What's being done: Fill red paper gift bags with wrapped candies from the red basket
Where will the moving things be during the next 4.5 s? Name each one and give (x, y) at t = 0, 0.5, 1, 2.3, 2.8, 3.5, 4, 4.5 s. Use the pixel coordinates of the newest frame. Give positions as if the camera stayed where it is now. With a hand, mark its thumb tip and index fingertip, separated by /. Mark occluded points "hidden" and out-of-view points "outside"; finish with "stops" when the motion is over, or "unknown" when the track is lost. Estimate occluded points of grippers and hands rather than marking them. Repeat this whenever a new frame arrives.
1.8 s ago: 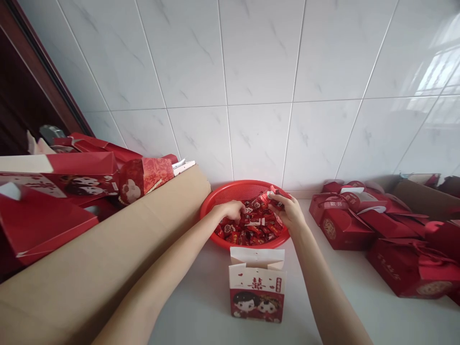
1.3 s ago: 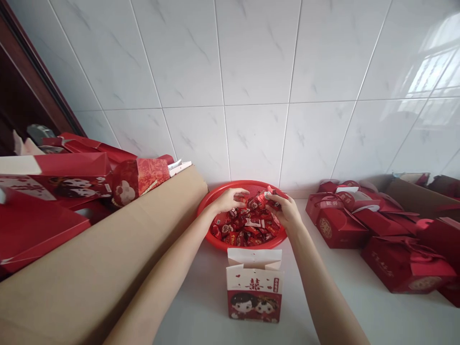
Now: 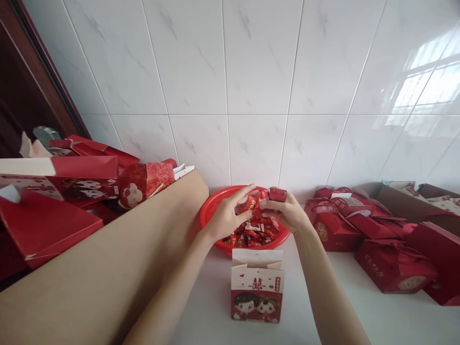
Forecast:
red and white gift bag with cartoon couple: (257, 289) (257, 289) (258, 282) (260, 280) (260, 281) (259, 279) (259, 282) (260, 278)
handful of red wrapped candies: (274, 197) (277, 198) (273, 224) (270, 224) (266, 227) (269, 226) (262, 244) hidden
left hand: (254, 211)/(255, 185) (250, 227)/(253, 199) (250, 255)/(252, 254) (250, 280)/(252, 248) (250, 278)/(252, 246) (251, 278)/(252, 247) (250, 277)/(255, 246) (249, 267)/(253, 247)
right hand: (260, 203)/(263, 200) (263, 202)/(271, 194) (262, 233)/(258, 227) (254, 238)/(257, 232) (249, 247)/(257, 241) (251, 237)/(261, 232) (256, 259)/(259, 261) (259, 233)/(261, 238)

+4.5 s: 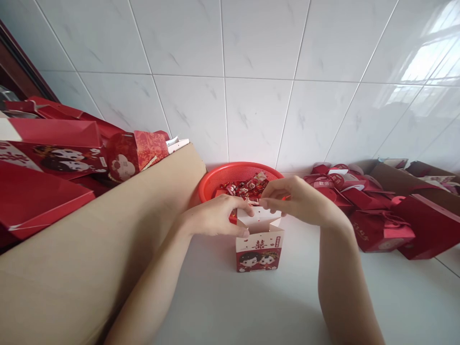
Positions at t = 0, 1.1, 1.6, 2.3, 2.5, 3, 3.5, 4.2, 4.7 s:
red and white gift bag with cartoon couple: (259, 243) (262, 238) (252, 218) (257, 211) stops
left hand: (250, 234)/(253, 217) (249, 225)/(254, 200) (241, 178)/(242, 172) (246, 185)/(242, 169) (246, 183)/(241, 168) (245, 182)/(244, 174) (247, 186)/(245, 181) (251, 176)/(251, 192) (240, 171)/(253, 176)
right hand: (261, 203)/(262, 208) (274, 218)/(280, 220) (280, 189)/(275, 174) (279, 184)/(278, 172) (280, 185)/(276, 175) (282, 184)/(277, 181) (278, 182)/(279, 175) (280, 183)/(280, 174) (278, 180)/(274, 192)

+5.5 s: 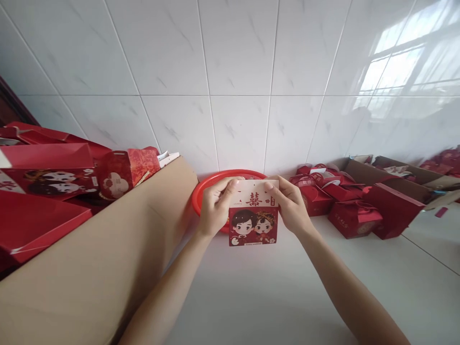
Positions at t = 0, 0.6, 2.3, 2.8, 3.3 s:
red and white gift bag with cartoon couple: (253, 214) (387, 249) hidden (410, 241) (410, 241)
red and white gift bag with cartoon couple: (40, 172) (40, 172) (40, 172) (102, 154) (198, 126)
left hand: (240, 181)/(246, 182) (284, 224)/(288, 214) unknown
right hand: (267, 183)/(265, 193) (429, 239)/(425, 249) unknown

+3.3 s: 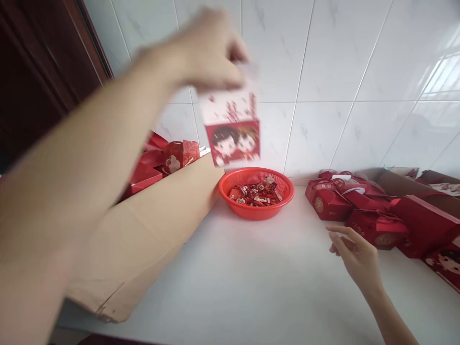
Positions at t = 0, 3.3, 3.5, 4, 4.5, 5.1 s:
red and white gift bag with cartoon couple: (231, 123) (253, 234) stops
left hand: (252, 100)/(253, 109) (247, 209)/(252, 207) (245, 206)/(249, 207) (255, 199)/(262, 199) (264, 212)/(273, 200) (269, 211)/(276, 200)
right hand: (328, 233)/(326, 230) (263, 255)/(263, 225) stops

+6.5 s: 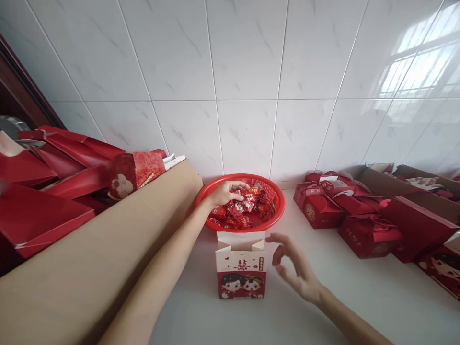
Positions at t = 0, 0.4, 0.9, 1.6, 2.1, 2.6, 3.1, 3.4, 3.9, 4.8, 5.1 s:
handful of red wrapped candies: hidden (248, 195) (253, 191) (257, 192) (260, 191) (252, 191) (254, 190) (249, 192) (256, 187) (269, 183) (270, 183)
left hand: (244, 200)/(249, 192) (242, 198)/(248, 187) (242, 194)/(243, 188) (241, 212)/(246, 206) (241, 221)/(246, 219) (248, 194)/(248, 194) (250, 194)/(247, 199) (246, 189)/(248, 188) (242, 193)/(246, 177) (245, 198)/(243, 196) (244, 206)/(247, 201)
right hand: (275, 261)/(269, 239) (242, 206)/(241, 181) (247, 193)/(250, 187) (254, 193)/(256, 191) (255, 192)/(257, 189) (250, 198)/(249, 192) (250, 187)/(254, 194) (249, 196)/(244, 190) (251, 183)/(251, 187) (265, 182)/(265, 183) (265, 182)/(264, 183)

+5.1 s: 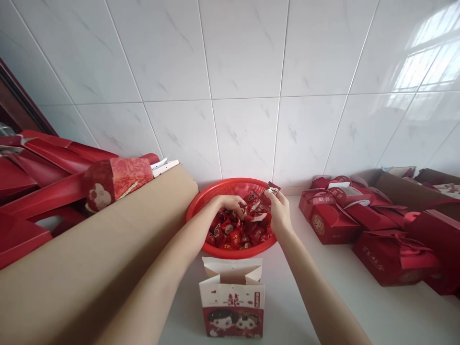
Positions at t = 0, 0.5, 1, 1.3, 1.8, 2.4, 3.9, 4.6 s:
handful of red wrapped candies: (271, 192) (267, 194) (266, 195) (266, 194) (267, 195) (262, 191) (264, 198) (264, 199)
left hand: (243, 216)/(247, 210) (245, 211)/(249, 205) (242, 202)/(248, 200) (235, 204)/(239, 202) (247, 207)/(254, 201) (256, 195)/(258, 177) (233, 219)/(232, 211) (235, 224)/(235, 220)

